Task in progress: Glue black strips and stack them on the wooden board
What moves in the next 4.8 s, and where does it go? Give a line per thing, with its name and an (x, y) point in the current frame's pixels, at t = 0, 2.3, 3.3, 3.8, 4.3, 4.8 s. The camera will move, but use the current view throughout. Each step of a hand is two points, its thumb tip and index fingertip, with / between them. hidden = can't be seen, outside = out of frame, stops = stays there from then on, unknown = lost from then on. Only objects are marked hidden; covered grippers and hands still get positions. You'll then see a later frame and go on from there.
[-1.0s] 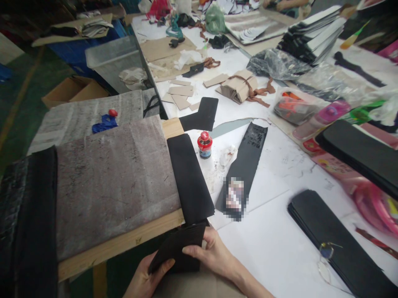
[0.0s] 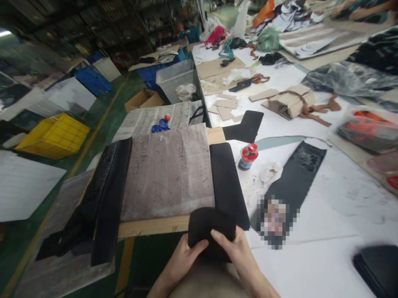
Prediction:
black strip: (212, 230) (131, 183) (139, 189) (142, 188) (141, 177) (137, 169)
right hand: (212, 235)/(207, 224) (128, 159)/(137, 159) (147, 153)/(152, 154) (145, 152)/(151, 152) (141, 154)/(147, 154) (136, 145)/(141, 144)

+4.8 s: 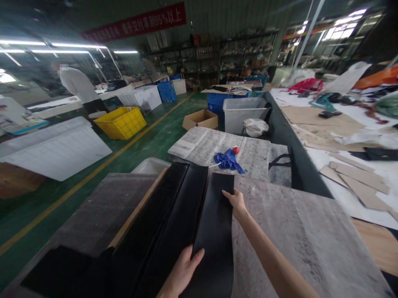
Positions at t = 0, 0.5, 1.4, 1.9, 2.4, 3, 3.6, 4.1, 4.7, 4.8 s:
black strip: (215, 240) (214, 225) (215, 222) (216, 223) (216, 222) (218, 220) (213, 231) (214, 222) stops
left hand: (204, 249)/(204, 245) (204, 231)/(204, 231) (205, 231)/(204, 232) unknown
right hand: (220, 191)/(223, 189) (219, 184)/(222, 180) (223, 182)/(229, 173) (226, 182)/(228, 176) (226, 183)/(227, 177) (227, 182)/(227, 177) (234, 182)/(230, 176) stops

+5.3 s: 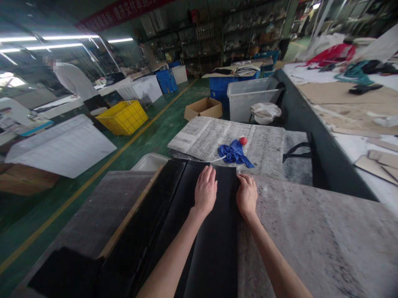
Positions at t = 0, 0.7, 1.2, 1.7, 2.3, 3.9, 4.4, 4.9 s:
left hand: (215, 182)/(215, 170) (231, 187)/(225, 174) (232, 188)/(226, 175) (231, 191)/(225, 177) (232, 193)/(226, 178) (232, 195)/(225, 181) (233, 197)/(226, 182) (232, 198)/(226, 183)

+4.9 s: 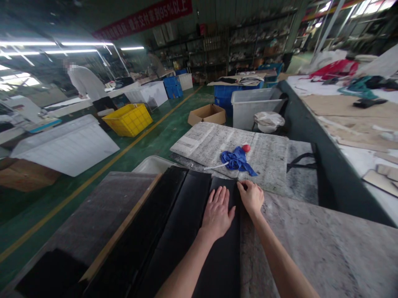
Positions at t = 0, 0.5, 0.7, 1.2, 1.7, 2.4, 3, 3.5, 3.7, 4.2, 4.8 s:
left hand: (235, 207)/(229, 190) (231, 206)/(229, 192) (231, 207)/(229, 192) (230, 206)/(229, 192) (231, 205)/(229, 192) (230, 205)/(228, 191) (227, 206)/(226, 194) stops
right hand: (240, 183)/(239, 185) (240, 182)/(239, 184) (235, 183)/(237, 188) (235, 182)/(237, 190) (236, 182)/(238, 189) (236, 180)/(237, 189) (242, 180)/(242, 185) (243, 191)/(240, 191) (241, 193)/(236, 187) (245, 195)/(235, 188) (244, 195)/(235, 188)

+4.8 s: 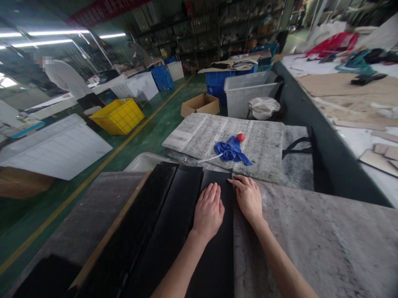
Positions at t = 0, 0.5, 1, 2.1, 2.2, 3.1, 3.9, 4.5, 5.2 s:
left hand: (220, 201)/(221, 187) (220, 201)/(221, 187) (220, 202)/(222, 189) (218, 207)/(221, 194) (218, 207)/(221, 194) (217, 210)/(220, 196) (217, 212)/(220, 197) (218, 212)/(222, 199) (217, 218)/(221, 204)
right hand: (238, 186)/(228, 179) (236, 186)/(227, 181) (239, 186)/(227, 183) (233, 186)/(229, 180) (228, 187)/(228, 182) (228, 186)/(228, 182) (242, 188)/(237, 183) (242, 205)/(230, 196) (242, 205)/(230, 196)

